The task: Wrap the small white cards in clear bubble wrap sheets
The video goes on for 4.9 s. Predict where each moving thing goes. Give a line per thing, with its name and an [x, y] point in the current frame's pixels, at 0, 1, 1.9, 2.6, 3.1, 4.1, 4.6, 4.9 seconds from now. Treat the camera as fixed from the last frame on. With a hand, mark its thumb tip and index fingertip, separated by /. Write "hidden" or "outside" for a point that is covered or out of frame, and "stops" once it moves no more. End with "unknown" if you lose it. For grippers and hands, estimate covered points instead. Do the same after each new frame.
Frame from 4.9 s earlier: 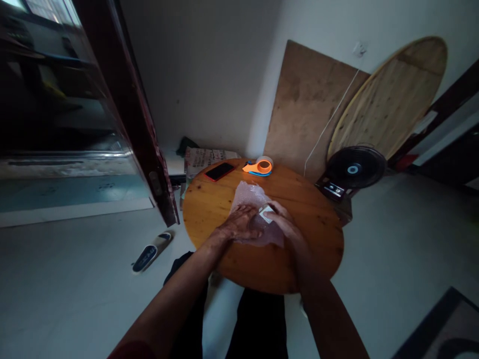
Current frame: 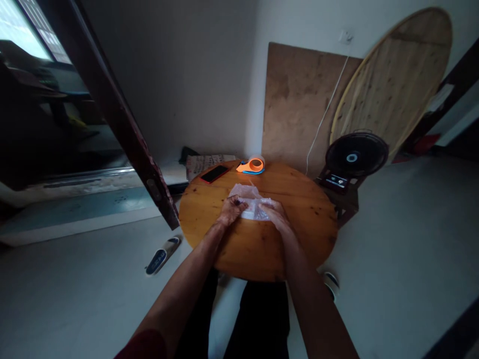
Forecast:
left hand: [251, 205]/[242, 206] [249, 205]/[245, 205] [233, 206]/[226, 206] [233, 210]/[227, 212] unknown
right hand: [259, 206]/[258, 206] [252, 208]/[250, 208] [248, 210]/[244, 207] [247, 209]/[244, 207] [248, 209]/[247, 207] [266, 206]/[264, 201] [264, 206]/[267, 197] [262, 202]/[264, 194]

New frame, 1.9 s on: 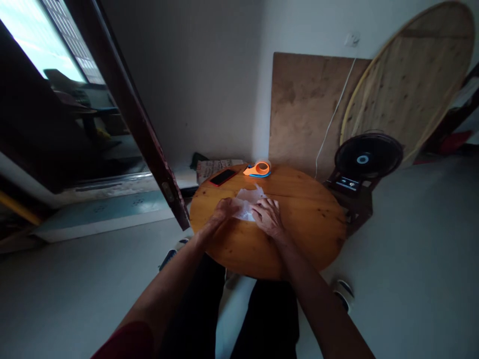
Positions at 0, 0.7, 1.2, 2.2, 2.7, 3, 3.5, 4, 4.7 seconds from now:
clear bubble wrap sheet: [248, 204] [248, 203] [253, 201] [262, 203] [261, 202] [259, 202] stops
right hand: [254, 211]/[250, 209] [253, 210]/[250, 208] [254, 210]/[253, 209] [272, 208]/[270, 203] [270, 207]/[273, 199] [268, 204]/[271, 196] [268, 202]/[267, 196] [265, 203]/[265, 196] [265, 201]/[264, 199]

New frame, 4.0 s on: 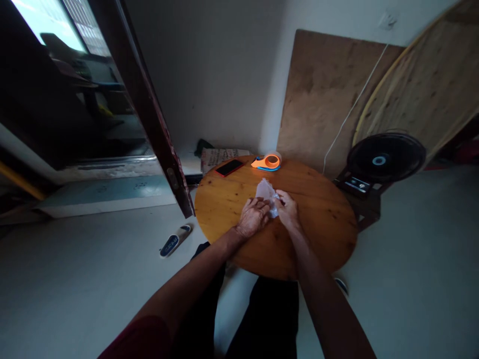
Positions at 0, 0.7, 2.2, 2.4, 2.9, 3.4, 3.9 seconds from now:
left hand: [267, 216]/[273, 209] [268, 216]/[273, 209] [265, 206]/[263, 206] [264, 207]/[264, 207] [264, 206]/[264, 207] [265, 207]/[267, 203] [260, 205]/[266, 203]
right hand: [274, 199]/[274, 191] [276, 197]/[274, 194] [269, 210]/[265, 195] [278, 200]/[276, 193] [270, 208]/[269, 204] [269, 207]/[267, 205] [269, 217]/[269, 210]

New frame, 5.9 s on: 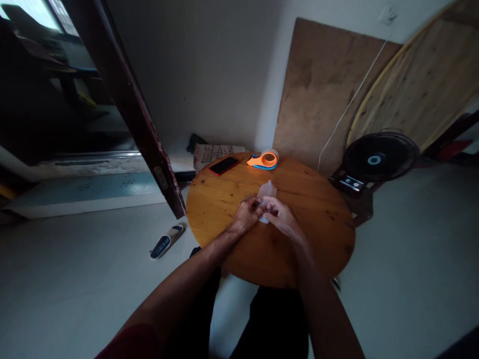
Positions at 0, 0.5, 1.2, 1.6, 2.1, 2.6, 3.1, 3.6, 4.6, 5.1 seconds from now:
right hand: [267, 214]/[260, 201] [266, 215]/[262, 200] [271, 202]/[269, 198] [271, 203]/[267, 200] [272, 204]/[266, 202] [273, 204]/[267, 203] [272, 203]/[270, 199] [272, 203]/[270, 199] [272, 203]/[269, 199] [277, 201]/[277, 196]

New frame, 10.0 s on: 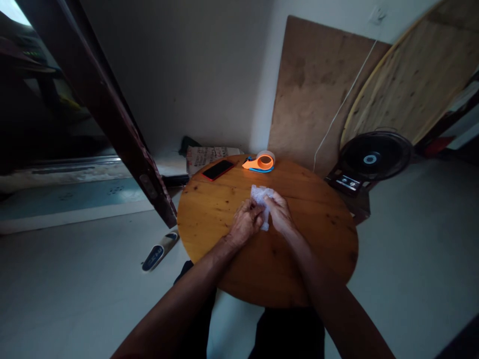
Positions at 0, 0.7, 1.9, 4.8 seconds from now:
clear bubble wrap sheet: [262, 203] [260, 206] [260, 214] [257, 218]
left hand: [260, 216]/[266, 210] [259, 213]/[253, 211] [259, 213]/[255, 204] [250, 208]/[251, 207]
right hand: [263, 196]/[260, 192] [261, 199]/[259, 199] [260, 208]/[255, 211] [261, 216]/[255, 219]

